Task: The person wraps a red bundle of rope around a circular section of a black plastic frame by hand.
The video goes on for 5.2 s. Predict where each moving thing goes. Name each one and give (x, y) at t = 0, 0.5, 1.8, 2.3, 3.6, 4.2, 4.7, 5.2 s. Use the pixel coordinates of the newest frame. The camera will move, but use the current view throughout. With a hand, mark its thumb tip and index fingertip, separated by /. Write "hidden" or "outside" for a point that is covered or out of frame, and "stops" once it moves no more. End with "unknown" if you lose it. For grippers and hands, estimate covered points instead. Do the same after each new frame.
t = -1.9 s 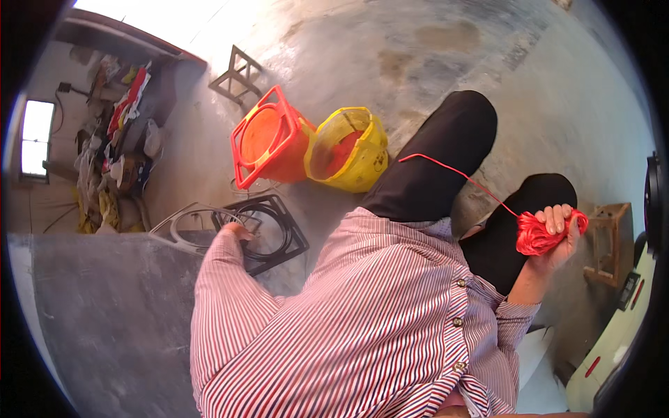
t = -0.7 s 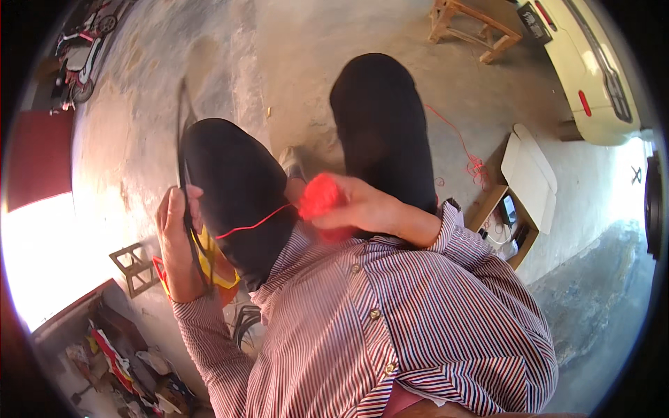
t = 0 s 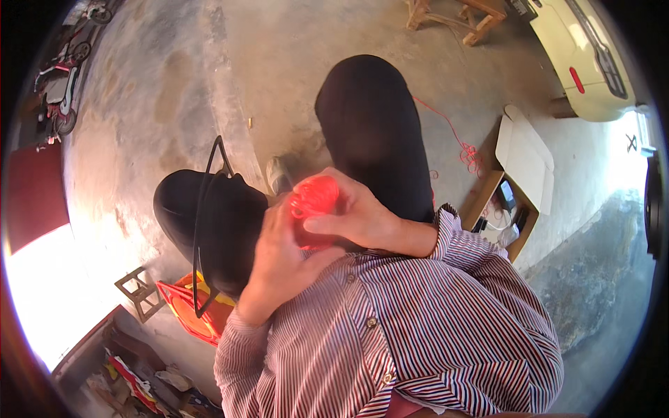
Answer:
red rope bundle: (315, 209) (289, 208) (299, 206) (285, 190) (308, 178) (287, 199) (317, 187) (288, 195)
left hand: (333, 246)/(309, 199) (306, 204)/(303, 203) (313, 196)/(307, 195) (292, 176)/(287, 168) (310, 189)/(297, 172) (287, 180)/(287, 159) (318, 198)/(316, 182) (273, 176)/(283, 169)
right hand: (309, 231)/(298, 195) (315, 20)/(306, 27) (310, 104)/(313, 102) (290, 143)/(283, 138) (318, 187)/(294, 158) (316, 189)/(322, 187) (305, 151)/(315, 156) (308, 187)/(312, 182)

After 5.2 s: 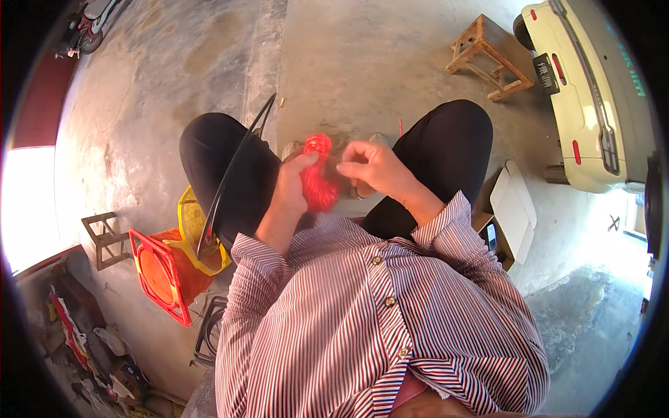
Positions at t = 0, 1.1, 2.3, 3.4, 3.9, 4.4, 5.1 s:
red rope bundle: (318, 173) (327, 169) (406, 135) (389, 164) (377, 165) (392, 151) (406, 151)
black square plastic frame with ring: (232, 170) (232, 170) (232, 170) (232, 170) (266, 156) (274, 176) (280, 152)
left hand: (311, 151)/(320, 149) (322, 148)/(330, 144) (357, 165)/(356, 144) (187, 225)/(175, 215) (218, 222)/(215, 215) (202, 207)/(167, 199) (185, 189)/(202, 169)
right hand: (343, 170)/(346, 167) (341, 152)/(343, 136) (413, 105)/(415, 117) (377, 151)/(375, 147) (365, 152)/(362, 150) (383, 129)/(376, 130) (400, 132)/(389, 122)

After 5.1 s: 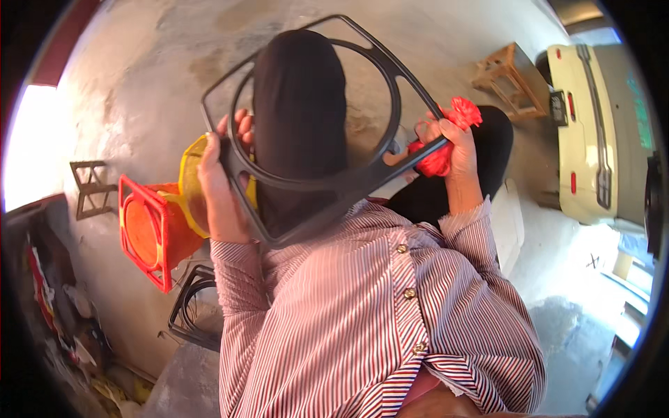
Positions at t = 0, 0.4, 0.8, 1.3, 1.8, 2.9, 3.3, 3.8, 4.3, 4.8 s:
red rope bundle: (443, 140) (464, 141) (477, 149) (490, 155) (474, 174) (464, 186) (442, 168) (372, 117) (412, 114) (379, 140)
black square plastic frame with ring: (314, 117) (327, 111) (333, 112) (340, 103) (331, 99) (384, 2) (357, 101) (339, 109) (336, 113) (346, 110)
left hand: (208, 131)/(230, 115) (214, 113)/(234, 102) (222, 110)/(242, 105) (239, 112)/(230, 100) (385, 214)/(382, 155) (366, 81)/(351, 21) (281, 115)/(297, 99) (294, 113)/(304, 92) (315, 124)/(309, 100) (335, 128)/(328, 100)
right hand: (443, 121)/(431, 111) (460, 121)/(449, 109) (471, 127)/(466, 112) (473, 142)/(476, 121) (463, 175)/(455, 150) (451, 177)/(455, 156) (420, 165)/(417, 154) (342, 124)/(332, 113) (389, 106)/(387, 101) (355, 147)/(350, 133)

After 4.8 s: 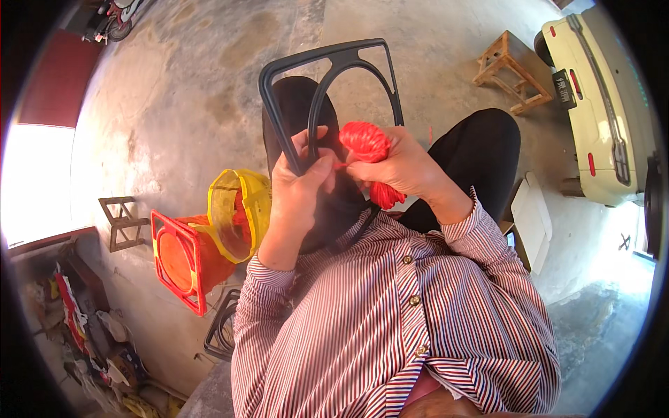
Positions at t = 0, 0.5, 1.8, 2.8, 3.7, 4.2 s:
red rope bundle: (374, 162) (361, 171) (365, 140) (357, 145) (418, 162) (543, 165)
black square plastic frame with ring: (345, 136) (344, 134) (369, 131) (395, 131) (388, 133) (370, 136)
left hand: (331, 157)/(323, 131) (324, 158)/(319, 136) (338, 155)/(338, 150) (343, 166)/(347, 132) (329, 161)/(330, 150) (319, 149)/(319, 134)
right hand: (352, 171)/(347, 159) (337, 172)/(333, 168) (339, 140)/(342, 135) (398, 106)/(367, 110) (436, 139)/(406, 130) (577, 139)/(549, 138)

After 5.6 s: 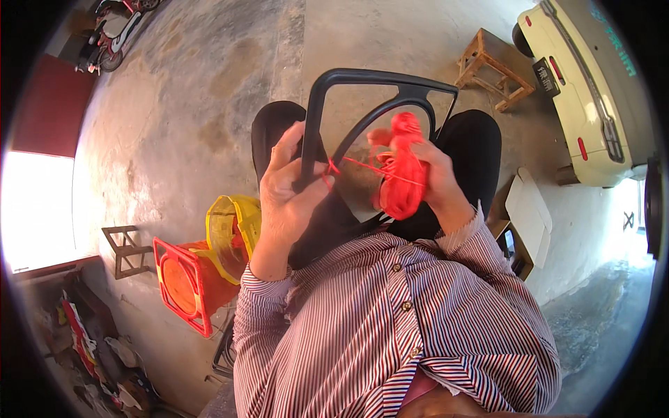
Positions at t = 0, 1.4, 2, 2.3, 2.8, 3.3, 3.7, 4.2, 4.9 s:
red rope bundle: (403, 167) (386, 169) (374, 170) (361, 158) (363, 159) (395, 159) (397, 185) (401, 142) (334, 157)
black square plastic frame with ring: (378, 152) (359, 148) (360, 151) (370, 146) (372, 149) (371, 151) (365, 152) stops
left hand: (325, 183)/(325, 170) (309, 174)/(302, 162) (312, 175)/(310, 158) (326, 178)/(329, 165) (336, 174)/(332, 167) (333, 172)/(327, 165) (331, 170)/(323, 167) (308, 159)/(315, 163) (317, 168)/(319, 137)
right hand: (412, 143)/(394, 136) (377, 157)/(361, 145) (375, 156)/(368, 157) (332, 156)/(334, 147) (338, 160)/(340, 152) (376, 151)/(382, 151) (367, 197)/(376, 178) (423, 113)/(404, 108) (405, 125)/(393, 117)

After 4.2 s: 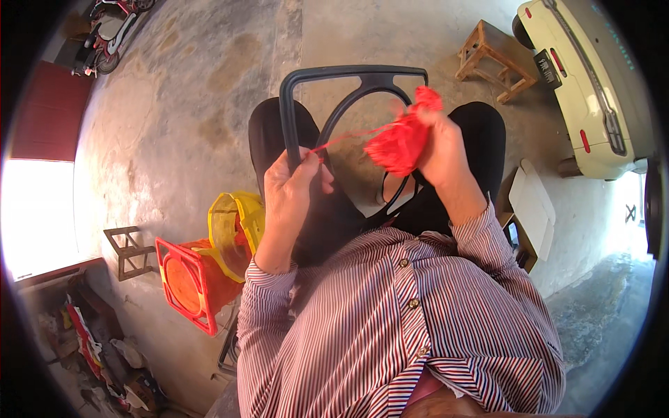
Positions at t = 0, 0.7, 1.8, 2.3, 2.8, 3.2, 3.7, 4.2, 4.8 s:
red rope bundle: (405, 136) (337, 152) (449, 187) (347, 244) (347, 244) (347, 244) (347, 244) (344, 246) (358, 233)
black square plastic frame with ring: (362, 148) (366, 146) (338, 155) (325, 159) (322, 160) (324, 158) (329, 151) (326, 157) (326, 160)
left hand: (310, 155)/(318, 158) (320, 164)/(321, 133) (276, 160)/(292, 162) (261, 176)/(298, 188) (253, 181)/(299, 194) (281, 184)/(294, 190) (297, 191)/(299, 192) (279, 188)/(290, 187) (280, 185)/(282, 185)
right hand: (426, 106)/(407, 101) (409, 118)/(396, 111) (473, 146)/(439, 151) (310, 186)/(300, 174) (310, 199)/(308, 183) (308, 146)/(310, 144) (305, 197)/(312, 203) (355, 255)/(341, 243) (373, 236)/(356, 226)

